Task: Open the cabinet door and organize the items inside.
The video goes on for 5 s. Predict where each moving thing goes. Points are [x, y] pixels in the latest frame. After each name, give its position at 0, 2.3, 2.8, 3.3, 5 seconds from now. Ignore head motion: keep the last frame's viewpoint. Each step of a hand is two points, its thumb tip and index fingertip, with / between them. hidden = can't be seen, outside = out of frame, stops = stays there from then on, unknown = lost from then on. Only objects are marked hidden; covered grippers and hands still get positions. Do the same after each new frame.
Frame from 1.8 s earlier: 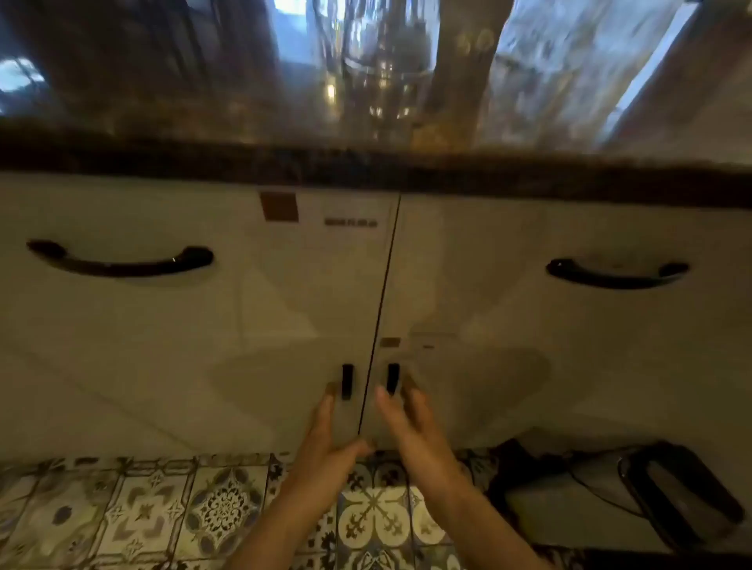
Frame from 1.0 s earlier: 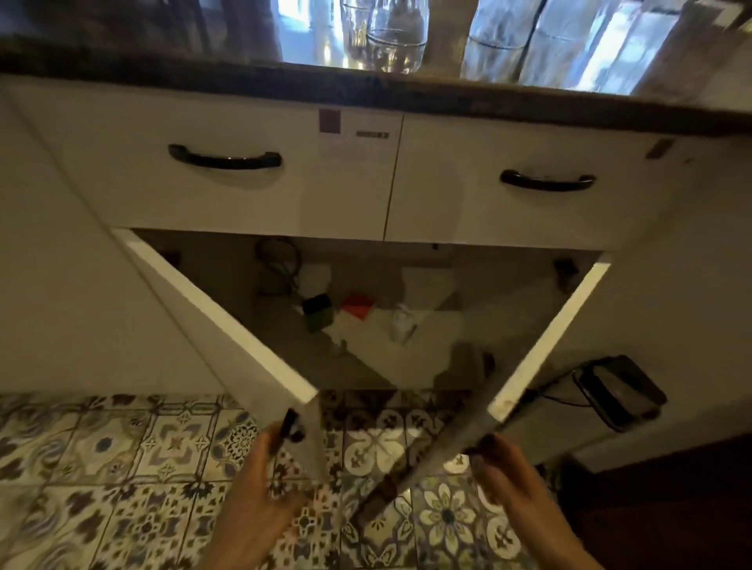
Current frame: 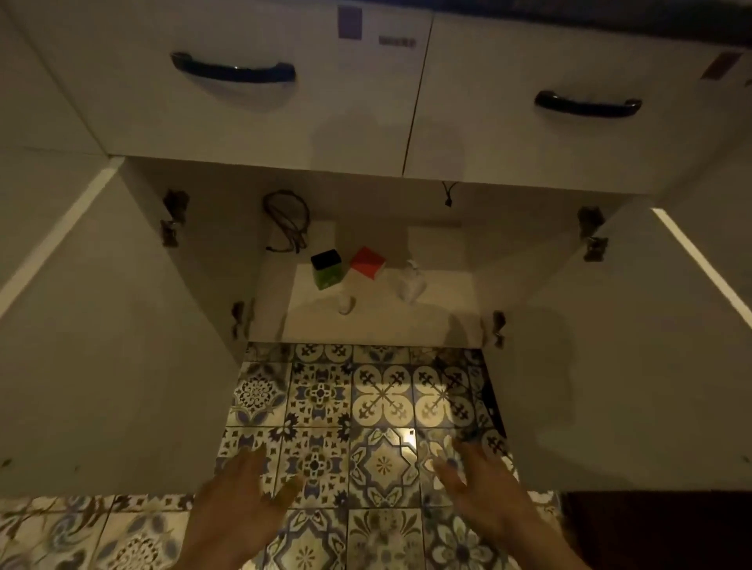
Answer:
small white pill bottle: [345, 303] [268, 269] [267, 265] stops
white pump bottle: [410, 282] [320, 291] [288, 287] [259, 283] [262, 284]
small red box: [367, 262] [367, 262] [367, 262] [367, 262] [298, 276]
left hand: [296, 465]/[256, 435] [272, 272]/[270, 260] unknown
right hand: [433, 443]/[452, 430] [315, 312]/[316, 298] unknown

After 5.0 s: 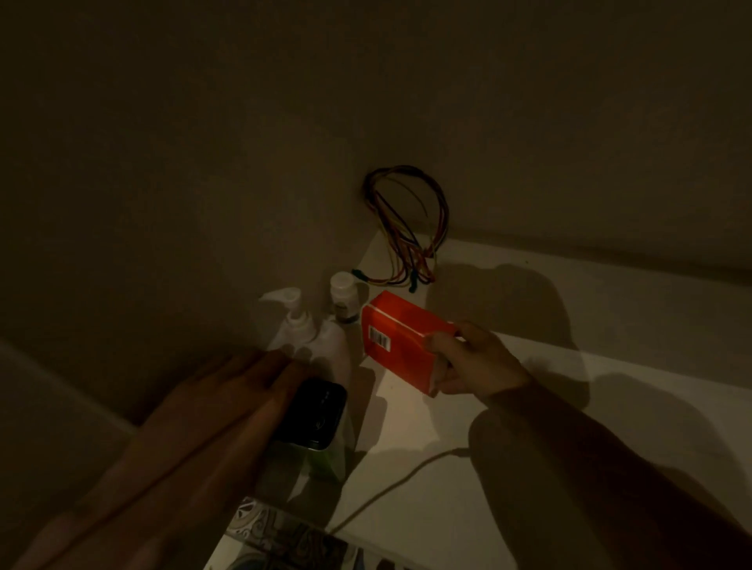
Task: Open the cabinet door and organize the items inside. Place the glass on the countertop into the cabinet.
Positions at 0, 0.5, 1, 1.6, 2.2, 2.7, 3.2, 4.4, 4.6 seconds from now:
green tin with black lid: hidden hidden [323, 425] [291, 415] [291, 415] [291, 415] hidden hidden hidden
small red box: [407, 341] [353, 335] [350, 332] [350, 332] [350, 332] [350, 332] hidden hidden hidden
right hand: [419, 341]/[430, 333] [360, 334]/[363, 331] [434, 344]/[449, 331] [670, 452]/[694, 415] outside unknown

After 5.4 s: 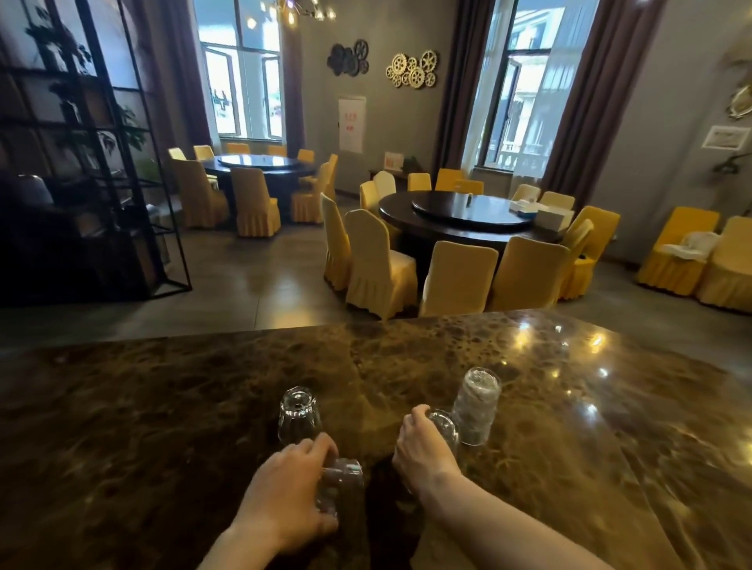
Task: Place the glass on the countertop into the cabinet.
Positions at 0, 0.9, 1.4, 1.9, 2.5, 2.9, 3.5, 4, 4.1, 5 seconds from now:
short clear glass: [338, 484] [341, 456] [345, 461] [345, 461] [345, 461] [345, 461] [345, 461] [337, 469] [334, 487] [313, 524]
short clear glass: [300, 416] [300, 416] [300, 416] [299, 427] [215, 445] [255, 459] [265, 454] [267, 454] [272, 445] [329, 421]
tall textured glass: [438, 437] [417, 429] stops
tall textured glass: [476, 405] [476, 405] [476, 405] [477, 421] [504, 409] [493, 410] stops
left hand: [342, 519]/[341, 458] [375, 483]/[332, 435] [315, 482]/[301, 428] [289, 437]/[319, 395] [250, 449]/[212, 425] [297, 483]/[251, 445] [288, 475]/[248, 414] [293, 462]/[274, 407] [296, 450]/[278, 400] [349, 423]/[332, 380]
right hand: [427, 465]/[412, 439] [394, 459]/[422, 409] [475, 436]/[467, 396] [473, 407]/[468, 388] [478, 427]/[506, 398] [468, 432]/[498, 398] [369, 479]/[368, 432] [330, 493]/[320, 428] [326, 516]/[313, 445] [313, 514]/[297, 482]

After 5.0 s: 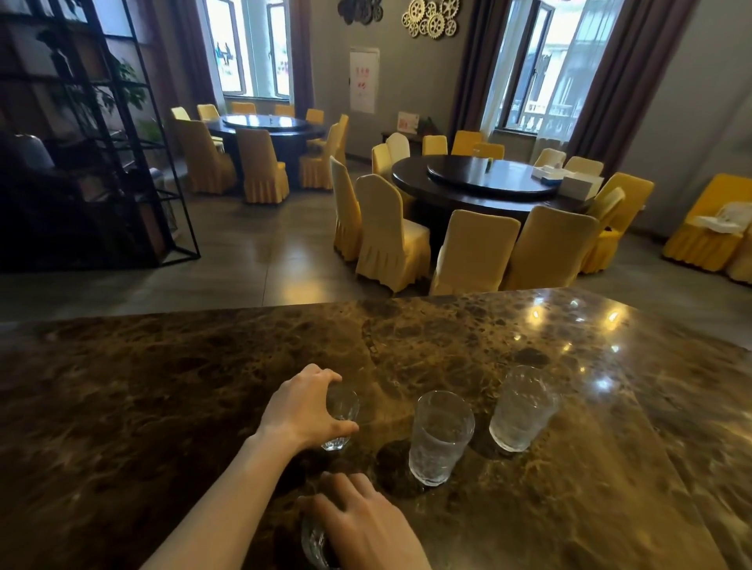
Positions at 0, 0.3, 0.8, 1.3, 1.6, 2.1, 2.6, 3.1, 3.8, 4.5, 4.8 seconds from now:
short clear glass: [320, 541] [321, 541] [333, 537] [345, 533] [345, 533] [345, 533] [345, 533] [352, 526] [283, 543] outside outside
short clear glass: [338, 417] [337, 419] [334, 417] [334, 417] [334, 417] [334, 417] [334, 417] [326, 421] [336, 437] outside outside
tall textured glass: [439, 437] [439, 437] [449, 435] [456, 481] [484, 503] [480, 489] [468, 500] stops
tall textured glass: [522, 409] [522, 409] [525, 409] [477, 394] [422, 392] [419, 397] stops
left hand: [360, 420]/[341, 370] [359, 422]/[341, 371] [486, 469]/[461, 361] [497, 500]/[468, 412] [511, 497]/[494, 422] [510, 500]/[481, 417] [398, 546]/[334, 442] [369, 538]/[366, 461] outside/[299, 468] outside outside
right hand: [320, 528]/[302, 490] [319, 524]/[303, 492] [516, 406]/[524, 336] [475, 404]/[466, 345] [419, 400]/[408, 341] [415, 409]/[399, 351] [372, 398]/[358, 340] [333, 436]/[304, 386] [333, 461]/[319, 386] outside outside

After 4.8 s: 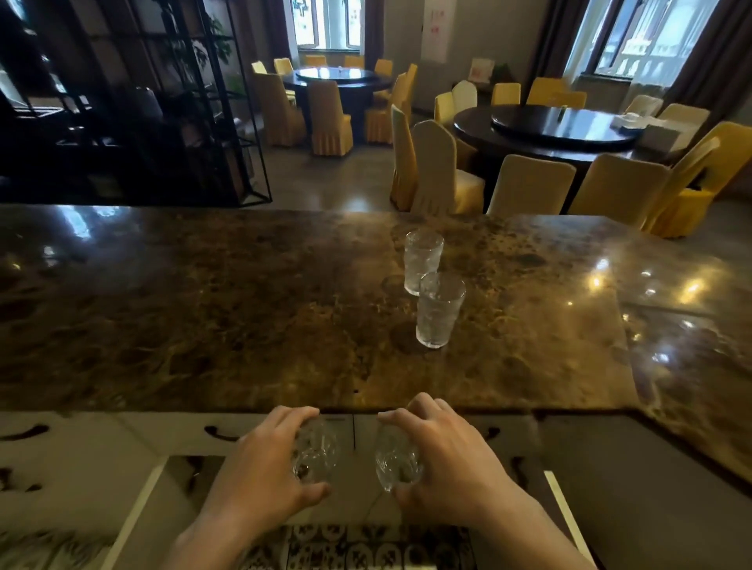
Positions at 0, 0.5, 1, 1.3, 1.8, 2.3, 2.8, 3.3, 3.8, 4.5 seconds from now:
short clear glass: [315, 451] [299, 519] [315, 520] [327, 482] [341, 455] stops
short clear glass: [397, 456] [355, 521] [341, 524] [341, 512] [338, 506] [334, 490] stops
left hand: [342, 492]/[326, 403] [312, 550]/[305, 475] [324, 537]/[317, 499] [331, 497]/[323, 466] [349, 471]/[341, 442] [336, 461]/[324, 437] [322, 474]/[317, 459] [330, 515]/[321, 497] [330, 546]/[321, 524] [373, 504]/[353, 420]
right hand: [390, 493]/[376, 408] [350, 538]/[339, 482] [335, 539]/[336, 501] [336, 523]/[337, 494] [334, 513]/[332, 485] [328, 504]/[337, 479] [336, 489]/[349, 468] [351, 511]/[361, 496] [348, 533]/[371, 532] [445, 530]/[470, 443]

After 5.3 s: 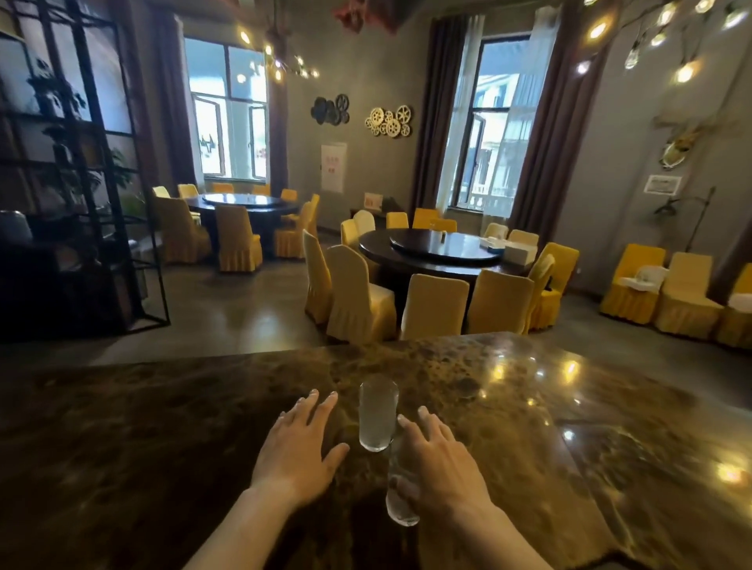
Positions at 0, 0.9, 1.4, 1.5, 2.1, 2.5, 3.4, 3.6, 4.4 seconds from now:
tall textured glass: [403, 484] [405, 476] [419, 535] outside outside outside outside outside outside
tall textured glass: [377, 413] [360, 423] [304, 533] outside outside outside outside outside outside
left hand: [347, 439]/[332, 385] [373, 436]/[374, 385] [326, 560]/[324, 466] outside/[319, 506] outside outside outside outside outside
right hand: [389, 479]/[398, 411] [411, 483]/[378, 435] [417, 567]/[387, 470] outside/[383, 507] outside outside outside outside outside

